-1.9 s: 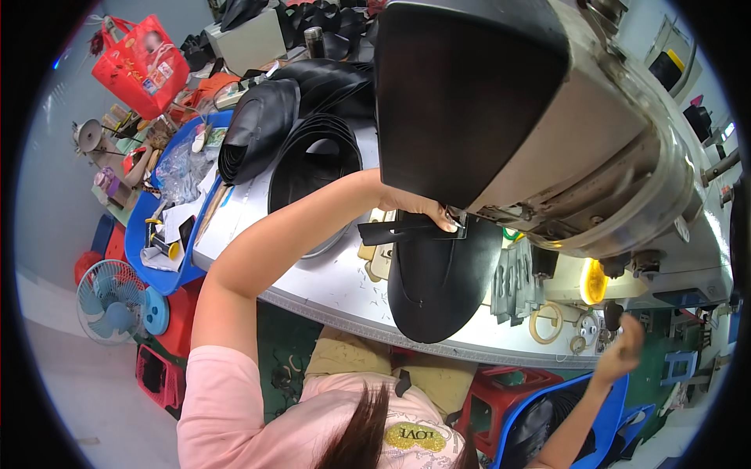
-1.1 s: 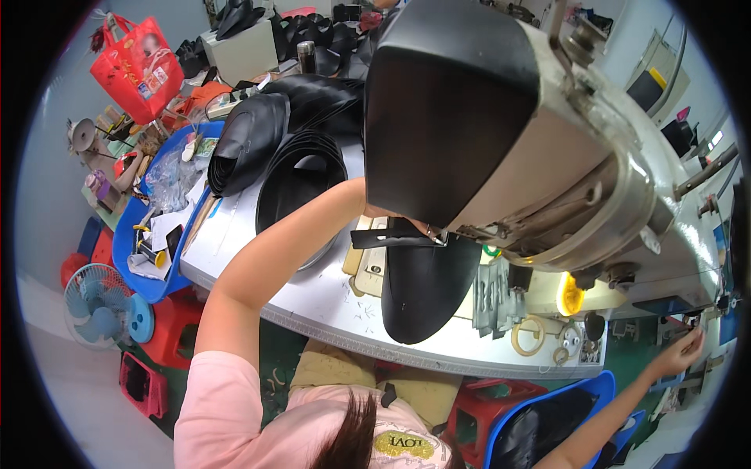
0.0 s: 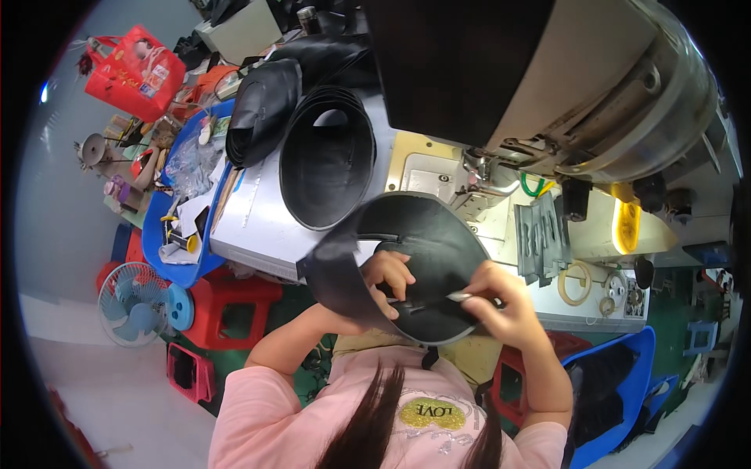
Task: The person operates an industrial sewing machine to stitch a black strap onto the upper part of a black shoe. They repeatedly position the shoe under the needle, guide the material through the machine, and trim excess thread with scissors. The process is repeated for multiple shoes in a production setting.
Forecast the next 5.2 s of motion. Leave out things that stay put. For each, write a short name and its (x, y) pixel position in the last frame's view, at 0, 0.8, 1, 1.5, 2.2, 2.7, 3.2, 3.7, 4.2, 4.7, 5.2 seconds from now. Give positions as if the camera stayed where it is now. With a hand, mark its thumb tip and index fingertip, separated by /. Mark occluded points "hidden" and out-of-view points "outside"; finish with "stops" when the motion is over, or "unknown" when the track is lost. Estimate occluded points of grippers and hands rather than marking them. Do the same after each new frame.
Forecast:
black leather shoe upper with strap: (399, 265) (423, 255) (397, 237) (398, 235) (402, 235) (408, 237) (406, 236) (422, 240) (435, 248) (464, 257) (473, 274)
small thread scissors: (467, 298) (515, 225) (523, 264) (478, 292) (480, 280) (483, 283) (475, 292) hidden hidden hidden hidden
left hand: (399, 318)/(394, 315) (399, 281)/(420, 287) (376, 274)/(401, 274) (370, 268)/(395, 257) (382, 279)/(402, 263) (430, 285)/(422, 272) (423, 287)/(415, 265) (424, 290)/(416, 257) (426, 289)/(421, 259) (425, 370)/(445, 351) (417, 297)/(438, 282)
right hand: (465, 307)/(471, 295) (492, 227)/(500, 214) (504, 261)/(496, 260) (451, 282)/(455, 288) (452, 276)/(454, 285) (454, 279)/(455, 286) (445, 285)/(451, 295) (445, 296)/(446, 257) (451, 294)/(453, 259) (492, 303)/(483, 259) (515, 318)/(499, 266)

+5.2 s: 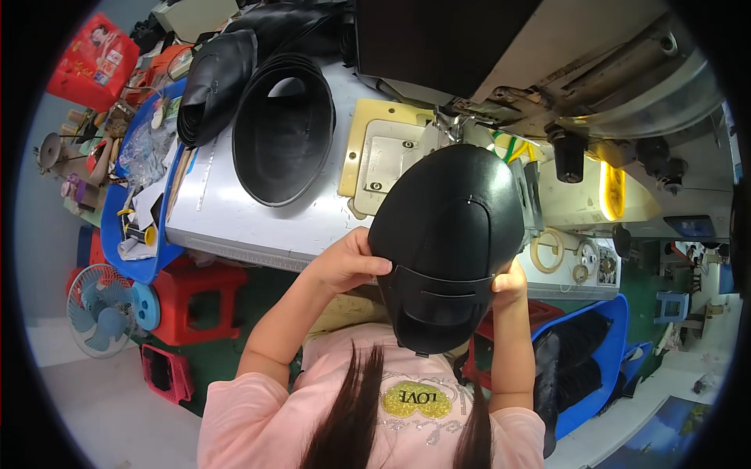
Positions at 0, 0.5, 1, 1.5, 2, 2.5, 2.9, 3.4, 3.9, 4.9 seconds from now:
black leather shoe upper with strap: (446, 244) (436, 237) (440, 218) (437, 216) (440, 223) (426, 239) (420, 242) (412, 234) (412, 209) (451, 199)
small thread scissors: hidden hidden hidden hidden hidden hidden hidden hidden (467, 201) (504, 190)
left hand: (388, 271)/(410, 253) (370, 244)/(368, 210) (424, 286)/(446, 270) (420, 282)/(436, 269) (419, 287)/(435, 274) (371, 250)/(399, 229) (360, 252)/(394, 231) (358, 247)/(362, 220) (398, 259)/(406, 250) (429, 163)/(443, 148)
right hand: (493, 288)/(472, 234) (481, 273)/(460, 232) (463, 265)/(454, 227) (461, 261)/(450, 225) (457, 269)/(453, 220) (477, 274)/(459, 222) (470, 274)/(453, 227) (447, 266)/(433, 223) (426, 238)/(421, 201) (480, 186)/(489, 191)

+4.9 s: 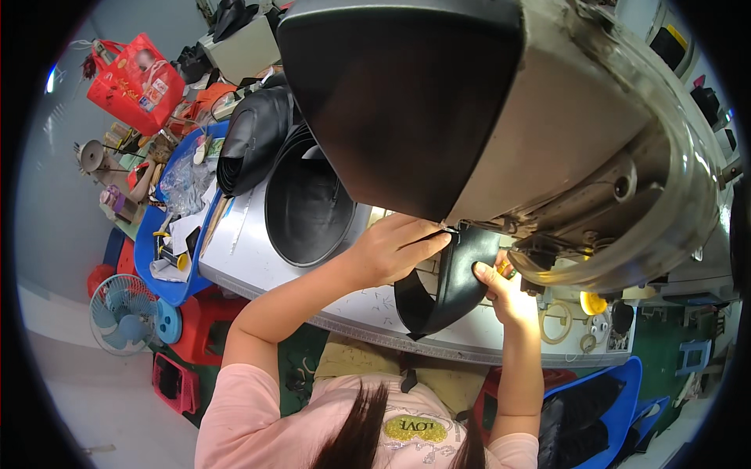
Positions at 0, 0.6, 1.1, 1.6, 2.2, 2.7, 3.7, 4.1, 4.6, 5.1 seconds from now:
black leather shoe upper with strap: (452, 279) (454, 276) (455, 267) (455, 265) (455, 266) (458, 266) (456, 272) (453, 267) (358, 322) (368, 324)
small thread scissors: (506, 270) (513, 270) hidden hidden hidden hidden hidden hidden (470, 306) (411, 290)
left hand: (432, 247)/(444, 236) (438, 247)/(443, 235) (429, 220)/(437, 221) (429, 221)/(436, 219) (431, 223)/(440, 222) (431, 222)/(442, 222) (436, 235)/(443, 234) (435, 230)/(443, 228) (368, 287)/(369, 276) (379, 298)/(382, 285)
right hand: (483, 266)/(493, 269) (485, 264)/(488, 263) (528, 277)/(528, 273) unknown

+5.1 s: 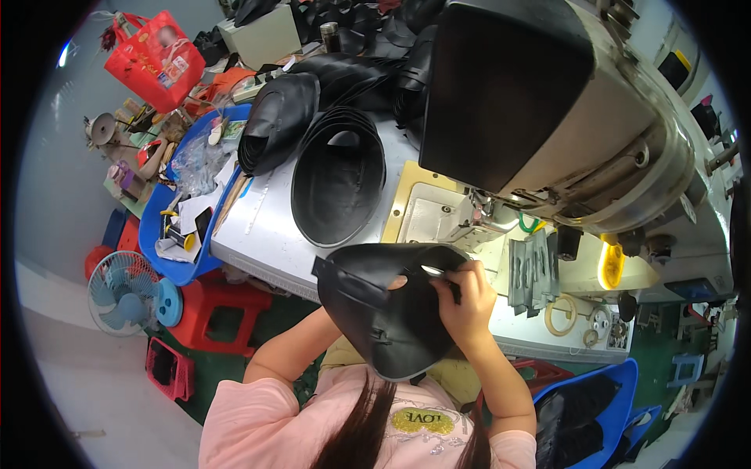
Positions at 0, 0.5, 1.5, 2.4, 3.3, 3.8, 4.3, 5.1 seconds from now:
black leather shoe upper with strap: (393, 305) (436, 284) (406, 279) (393, 312) (426, 305) (424, 303) (416, 300) (358, 254)
small thread scissors: (437, 273) (495, 290) (483, 285) (476, 294) (492, 299) (487, 295) (477, 295) (480, 297)
left hand: (406, 280)/(408, 268) (404, 327)/(406, 275) (370, 279)/(383, 260) (392, 327)/(402, 309) (376, 303)/(412, 304) (375, 300)/(411, 301) (370, 297)/(404, 297) (320, 251)/(343, 245)
right hand: (439, 280)/(453, 278) (469, 302)/(460, 278) (462, 286)/(461, 285) (460, 300)/(444, 283) (477, 303)/(459, 289) (471, 305)/(454, 287) (462, 299)/(445, 284) (478, 292)/(464, 292)

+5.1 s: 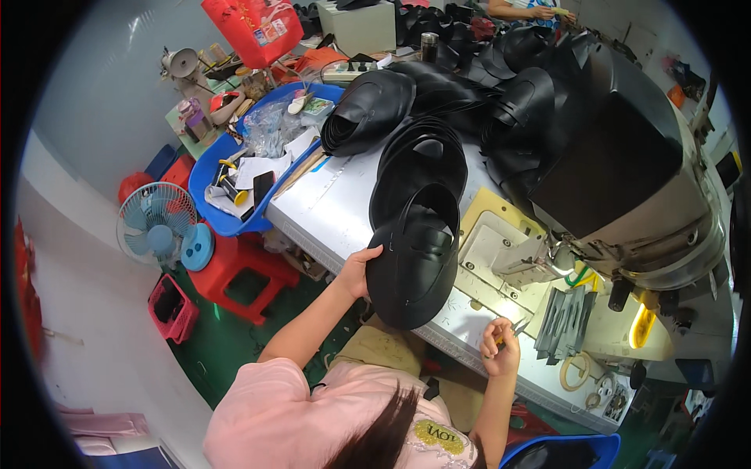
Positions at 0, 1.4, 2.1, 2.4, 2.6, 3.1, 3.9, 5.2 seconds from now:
black leather shoe upper with strap: (413, 260) hidden (410, 261) (411, 260) (411, 260) (383, 180) (376, 101) (371, 108)
black leather shoe upper: hidden hidden hidden hidden hidden hidden (398, 179) (425, 255)
right hand: (511, 326)/(498, 323) (509, 326)/(497, 324) (509, 327)/(498, 324) (509, 327)/(498, 324) (510, 327)/(498, 325) (508, 329)/(496, 325) (504, 328)/(492, 325) (538, 342)/(548, 346)

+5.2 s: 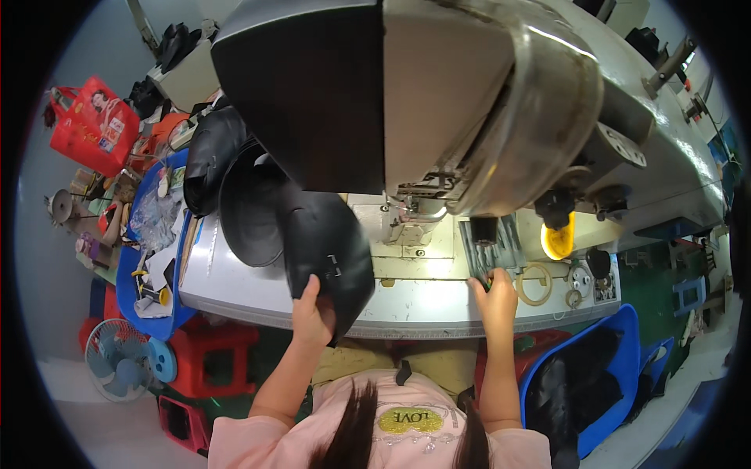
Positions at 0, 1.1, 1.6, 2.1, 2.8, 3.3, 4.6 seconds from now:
black leather shoe upper: (326, 258) (358, 245) (372, 244) (382, 231) (355, 267) (366, 268) (395, 308)
black slotted leather strap: hidden (426, 309) (390, 311) (385, 298) (400, 296) (374, 310) (356, 350)
small thread scissors: hidden (499, 312) (470, 314) (463, 328) (452, 319) (428, 328) (435, 287)
left hand: (314, 276)/(320, 259) (383, 295)/(377, 281) (394, 297)/(394, 298) (396, 294)/(392, 290) (316, 288)/(341, 285) (332, 288)/(354, 292) (376, 327)/(387, 311)
right hand: (479, 279)/(491, 276) (474, 303)/(468, 298) (438, 315)/(440, 312) (434, 318)/(440, 317) (428, 330)/(436, 324) (407, 342)/(414, 334) (418, 311)/(410, 286)

